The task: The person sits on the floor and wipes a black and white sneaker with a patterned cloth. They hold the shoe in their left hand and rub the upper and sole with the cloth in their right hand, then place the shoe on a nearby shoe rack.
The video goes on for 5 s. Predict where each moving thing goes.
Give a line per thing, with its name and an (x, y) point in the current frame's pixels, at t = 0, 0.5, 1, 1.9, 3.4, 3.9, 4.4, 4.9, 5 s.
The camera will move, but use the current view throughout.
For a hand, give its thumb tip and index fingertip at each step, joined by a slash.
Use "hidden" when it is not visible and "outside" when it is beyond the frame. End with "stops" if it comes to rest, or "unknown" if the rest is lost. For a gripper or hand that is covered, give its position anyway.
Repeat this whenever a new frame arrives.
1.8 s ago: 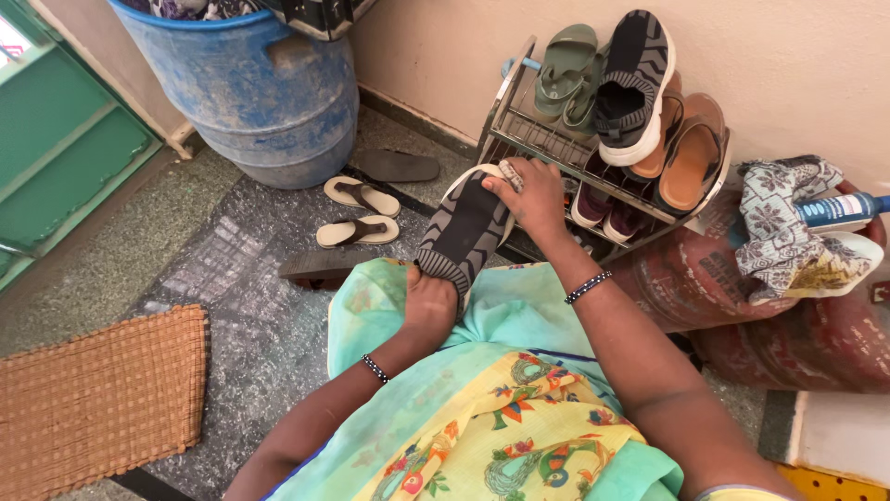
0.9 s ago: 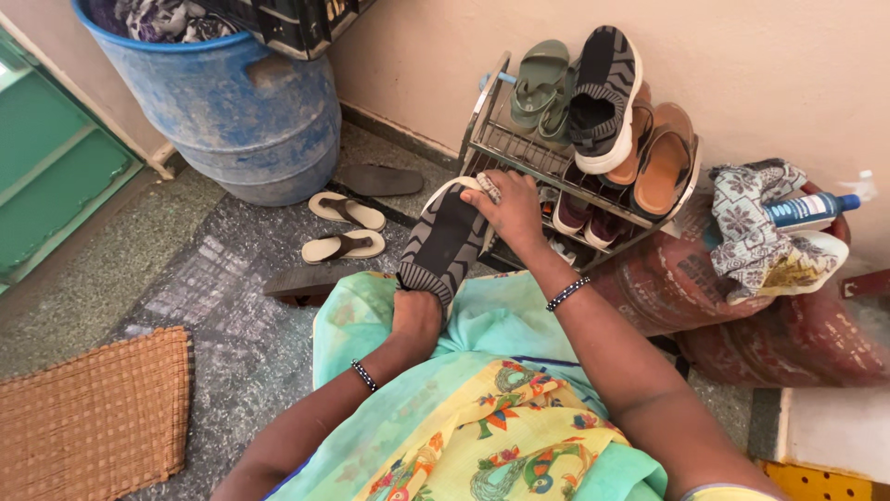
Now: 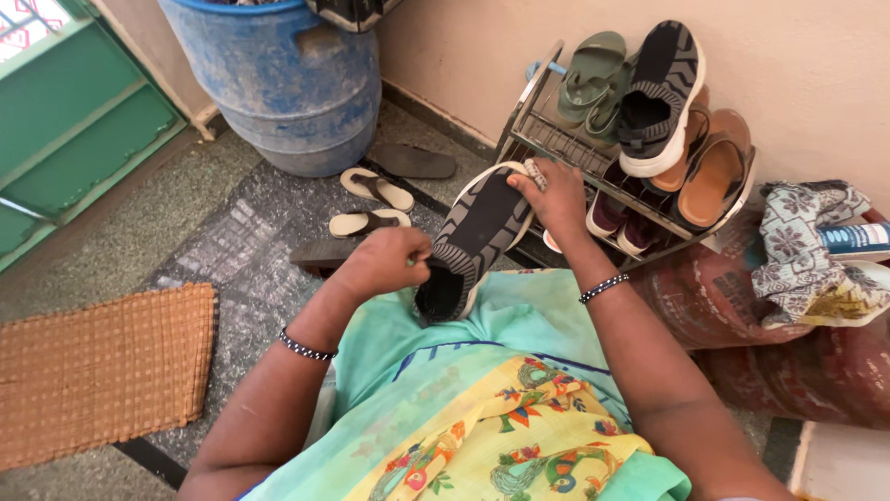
black and grey knit sneaker with white sole: (474, 239) (477, 238) (458, 225) (437, 216) (454, 238) (445, 228) (433, 223) (441, 213) (450, 214)
small crumpled patterned cloth: (535, 174) (538, 173) (519, 217) (497, 243) (466, 297) (489, 279) (502, 265) (474, 323) (475, 323)
left hand: (422, 267)/(419, 257) (466, 239)/(464, 237) (450, 243)/(449, 236) (420, 264)/(435, 224) (406, 232)/(410, 217) (413, 225)/(417, 213) (413, 221)/(416, 213) (422, 222)/(426, 210) (424, 222)/(432, 207)
right hand: (508, 179)/(529, 169) (520, 183)/(532, 156) (537, 205)/(520, 203) (446, 270)/(435, 262) (461, 296)/(449, 284) (471, 249)/(466, 239) (458, 303)/(443, 299) (455, 295)/(442, 278) (449, 296)/(444, 284)

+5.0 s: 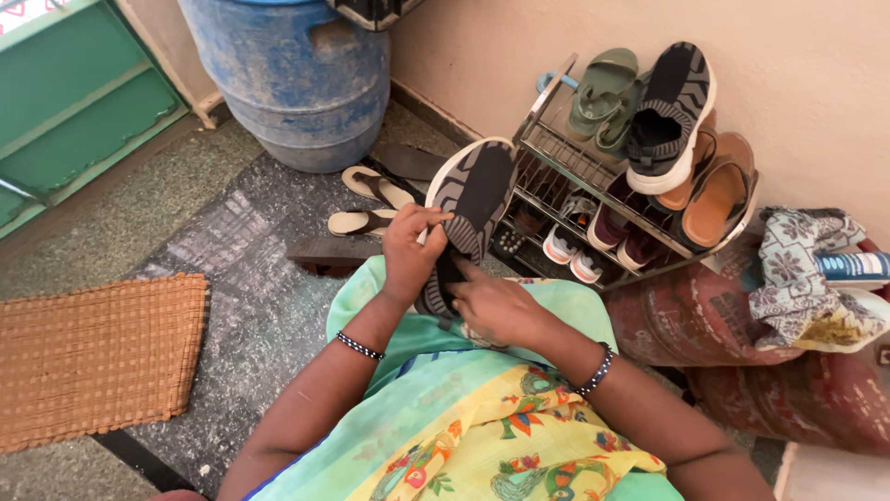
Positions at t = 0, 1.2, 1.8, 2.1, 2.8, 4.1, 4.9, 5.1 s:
black and grey knit sneaker with white sole: (463, 223) (482, 221) (464, 218) (477, 230) (477, 220) (504, 216) stops
small crumpled patterned cloth: (480, 333) (475, 329) (486, 337) (491, 341) hidden (603, 280) (571, 282) (569, 276)
left hand: (437, 228)/(447, 215) (434, 222)/(446, 214) (432, 222)/(439, 211) (437, 225)/(443, 216) (436, 225)/(441, 215) (484, 291)/(492, 260) (484, 295)/(475, 259) (484, 292)/(480, 265)
right hand: (456, 303)/(450, 291) (437, 308)/(442, 309) (465, 329)/(482, 299) (449, 340)/(464, 315) (470, 321)/(469, 305) (527, 299)/(511, 239) (492, 283)/(507, 282) (491, 284)/(506, 277)

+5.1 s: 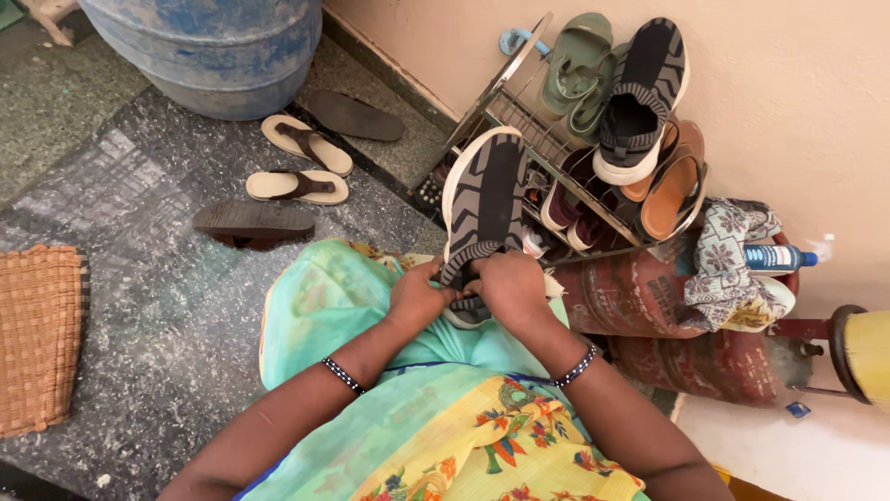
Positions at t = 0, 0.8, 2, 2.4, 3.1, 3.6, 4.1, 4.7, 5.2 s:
black and grey knit sneaker with white sole: (484, 220) (479, 225) (489, 214) (477, 199) (436, 197) (478, 210) (480, 207) (497, 240) (491, 241)
small crumpled patterned cloth: (551, 284) (563, 282) (522, 340) (559, 306) (462, 311) (569, 196) (520, 239) (584, 193) (571, 210)
left hand: (458, 295)/(453, 264) (458, 288)/(456, 260) (455, 283)/(461, 255) (444, 274)/(453, 253) (418, 240)/(428, 246) (429, 246)/(427, 236) (437, 242)/(431, 241) (433, 254)/(435, 232) (424, 246)/(410, 216)
right hand: (469, 288)/(484, 282) (490, 270)/(492, 263) (485, 330)/(481, 290) (574, 293)/(549, 283) (478, 324)/(439, 308) (537, 222)/(551, 189) (524, 251)/(522, 230) (553, 205)/(585, 174) (543, 216)/(557, 201)

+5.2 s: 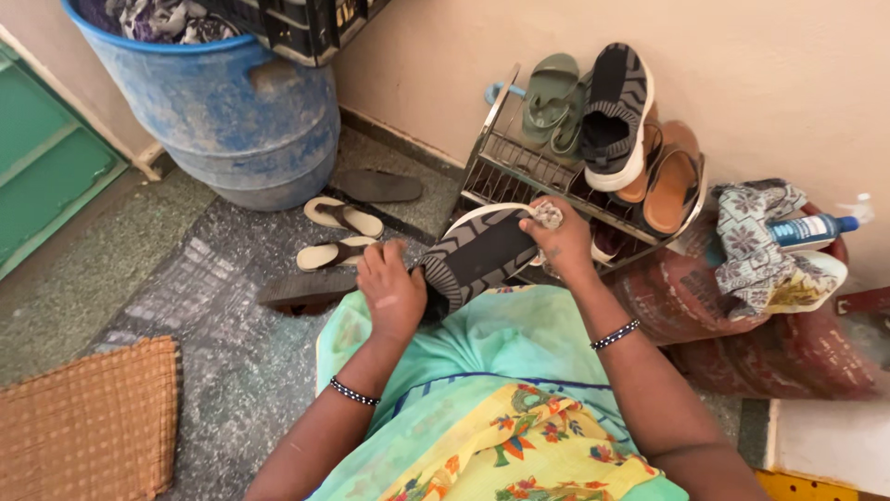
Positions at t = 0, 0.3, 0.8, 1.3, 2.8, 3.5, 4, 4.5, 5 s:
black and grey knit sneaker with white sole: (477, 257) (472, 257) (447, 245) (439, 246) (461, 244) (428, 251) (415, 263) (427, 259) (425, 271)
small crumpled patterned cloth: (547, 214) (541, 212) (521, 195) (458, 264) (458, 279) (501, 222) (482, 247) (423, 296) (473, 248)
left hand: (417, 273)/(400, 249) (444, 277)/(417, 285) (440, 268)/(438, 260) (427, 267)/(431, 261) (425, 260)/(443, 258) (462, 284)/(451, 302) (451, 299)/(449, 305) (457, 294)/(460, 282) (459, 305)/(460, 302)
right hand: (521, 225)/(533, 210) (516, 223)/(528, 209) (501, 205)/(515, 172) (455, 275)/(440, 260) (463, 285)/(449, 281) (495, 223)/(488, 199) (469, 248)/(464, 222) (422, 312)/(405, 292) (456, 260)/(467, 240)

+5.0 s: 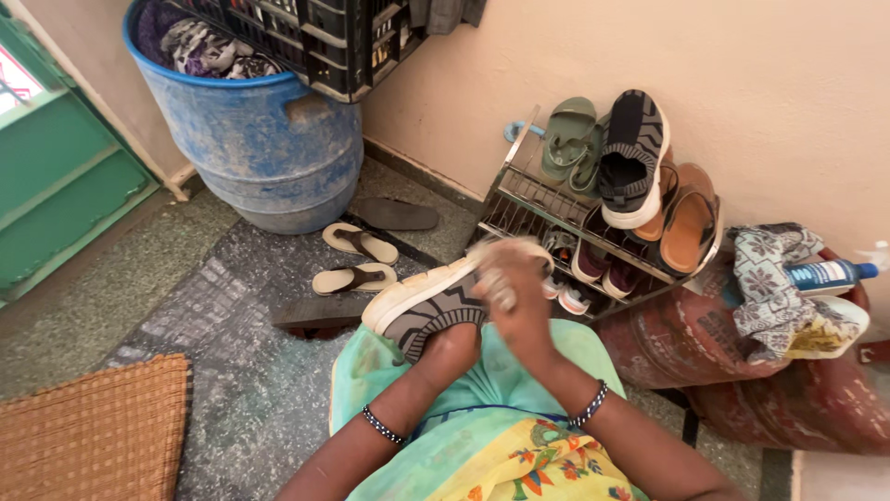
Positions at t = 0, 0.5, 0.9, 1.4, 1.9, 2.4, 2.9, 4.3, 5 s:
black and grey knit sneaker with white sole: (442, 298) (438, 300) (432, 299) (446, 294) (465, 280) (479, 273) (475, 274) (447, 254) (459, 248)
small crumpled patterned cloth: (494, 280) (510, 283) (436, 311) (527, 256) (525, 238) (503, 259) (567, 234) (471, 282) (482, 278)
left hand: (474, 334)/(474, 330) (468, 334)/(473, 318) (470, 322)/(473, 303) (463, 297)/(470, 302) (431, 281)/(461, 273) (423, 277)/(456, 273) (417, 274)/(453, 268) (414, 269)/(450, 261) (430, 283)/(472, 269)
right hand: (477, 290)/(488, 271) (499, 289)/(502, 272) (435, 337)/(427, 305) (505, 272)/(521, 247) (523, 263)/(513, 239) (497, 295)/(494, 263) (546, 237)/(578, 217) (452, 308)/(473, 261) (467, 303)/(488, 259)

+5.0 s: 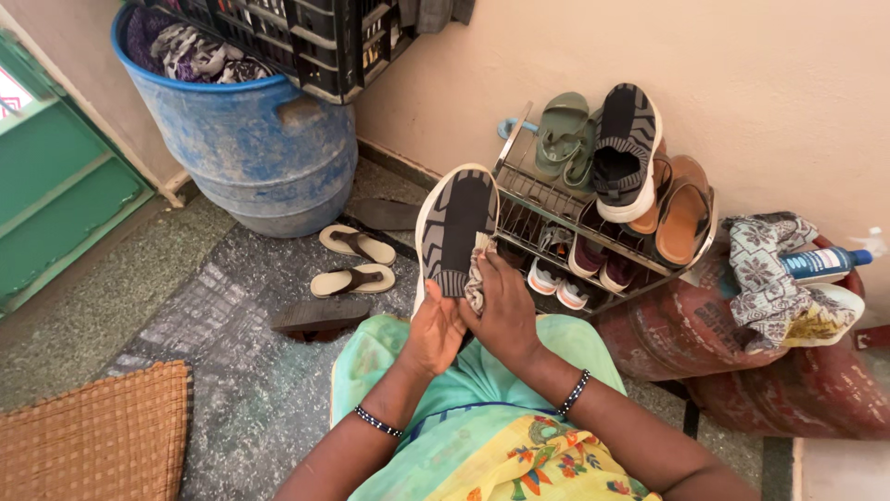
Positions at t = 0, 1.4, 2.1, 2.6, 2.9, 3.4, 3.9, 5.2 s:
black and grey knit sneaker with white sole: (455, 246) (457, 287) (479, 293) (438, 278) (428, 265) (422, 267) stops
small crumpled patterned cloth: (478, 276) (467, 288) (505, 223) (508, 343) (505, 264) (525, 292) (489, 274) (471, 324)
left hand: (427, 282)/(468, 266) (448, 310)/(418, 264) (446, 316)/(446, 264) (404, 283)/(403, 262) (395, 279)/(391, 258) (390, 273)/(399, 270) (393, 276)/(407, 278) (396, 279)/(401, 273)
right hand: (464, 301)/(484, 256) (474, 312)/(457, 289) (515, 252)/(492, 229) (515, 354)/(489, 356) (518, 281)/(494, 258) (537, 296)/(515, 288) (500, 293)/(482, 288) (464, 322)/(459, 265)

